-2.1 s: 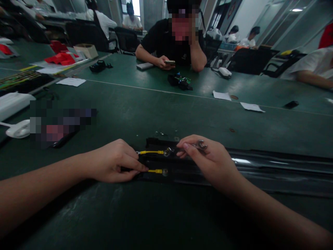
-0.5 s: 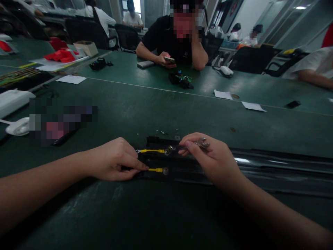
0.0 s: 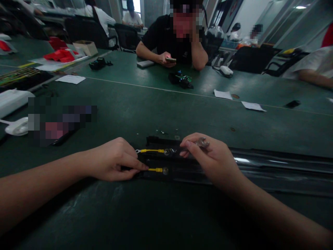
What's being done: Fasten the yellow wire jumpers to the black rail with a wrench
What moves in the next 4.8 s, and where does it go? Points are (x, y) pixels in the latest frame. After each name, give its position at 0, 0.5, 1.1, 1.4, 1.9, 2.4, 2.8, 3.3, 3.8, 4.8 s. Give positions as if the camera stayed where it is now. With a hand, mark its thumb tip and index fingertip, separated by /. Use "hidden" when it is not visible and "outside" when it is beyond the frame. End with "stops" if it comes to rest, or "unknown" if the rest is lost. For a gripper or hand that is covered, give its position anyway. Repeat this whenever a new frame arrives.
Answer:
silver wrench: (189, 146) (189, 146) (192, 164) (189, 161) (187, 162) (189, 165) (186, 170) (187, 172) (186, 172) (188, 161)
right hand: (186, 142)/(181, 148) (186, 142)/(182, 148) (193, 156)/(189, 168) (187, 156)/(183, 166) (181, 163)/(182, 167) (182, 168)/(181, 171) (175, 186)/(181, 177) (175, 187)/(178, 180) (176, 185)/(177, 182) (178, 159)/(171, 167)

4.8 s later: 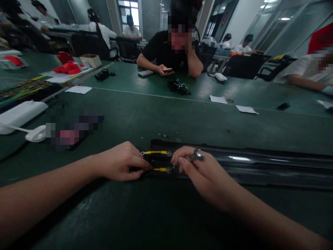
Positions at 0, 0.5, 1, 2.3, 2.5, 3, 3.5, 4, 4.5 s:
silver wrench: (189, 159) (186, 164) (180, 169) (184, 169) (184, 169) (188, 165) (191, 164) (193, 167) (190, 169)
left hand: (143, 171)/(153, 171) (143, 170)/(150, 171) (143, 170)/(150, 171) (144, 170)/(149, 171) (145, 168)/(148, 170) (143, 153)/(145, 155) (143, 143)/(144, 146) (143, 152)/(146, 151) (140, 157)/(144, 147)
right hand: (180, 157)/(175, 164) (179, 159)/(175, 168) (168, 171)/(174, 177) (174, 170)/(175, 176) (178, 168)/(173, 174) (180, 165)/(175, 170) (185, 164)/(179, 169) (184, 165)/(179, 170) (180, 169)/(180, 173)

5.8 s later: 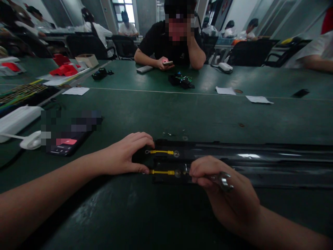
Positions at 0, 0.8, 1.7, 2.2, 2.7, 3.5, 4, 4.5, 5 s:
silver wrench: (211, 177) (205, 173) (200, 172) (199, 173) (200, 172) (198, 173) (203, 171) stops
left hand: (148, 172)/(154, 150) (148, 171)/(149, 153) (153, 170)/(150, 153) (153, 161)/(153, 158) (151, 154)/(151, 157) (152, 152)/(151, 155) (152, 153)/(151, 156) stops
right hand: (195, 179)/(194, 182) (194, 174)/(189, 179) (189, 173)/(187, 178) (189, 175)/(187, 178) (189, 175)/(186, 178) (187, 175)/(185, 177) (192, 174)/(187, 176) (191, 177)/(191, 179) (193, 170)/(185, 175)

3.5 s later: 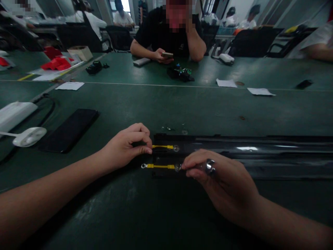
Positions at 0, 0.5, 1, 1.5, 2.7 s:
right hand: (187, 169)/(185, 171) (192, 168)/(187, 170) (191, 171)/(191, 173) (193, 164)/(185, 169) (191, 166)/(189, 172)

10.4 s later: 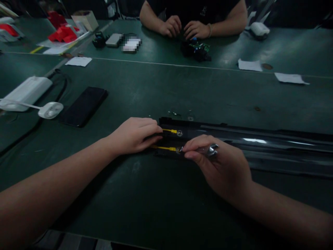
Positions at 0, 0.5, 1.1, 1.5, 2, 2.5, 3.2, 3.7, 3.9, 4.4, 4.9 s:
silver wrench: (200, 150) (204, 148) (204, 148) (200, 148) (201, 146) (201, 149) (198, 145) (201, 147) (205, 145) (204, 146) (202, 148)
left hand: (160, 137)/(160, 136) (159, 136)/(160, 136) (159, 136)/(161, 138) (159, 136)/(159, 137) (164, 138)/(154, 138) (170, 137)/(156, 136) (171, 140)/(174, 137) (175, 136)/(166, 135) (173, 134)/(161, 136) (173, 134)/(164, 134) (173, 134)/(165, 136)
right hand: (184, 152)/(188, 155) (190, 149)/(188, 152) (193, 148)/(185, 150) (187, 149)/(187, 152) (191, 146)/(185, 151) (190, 149)/(186, 153) (184, 147)/(184, 152) (187, 147)/(187, 153) (193, 144)/(188, 151) (191, 146)/(186, 152) (192, 147)/(186, 152)

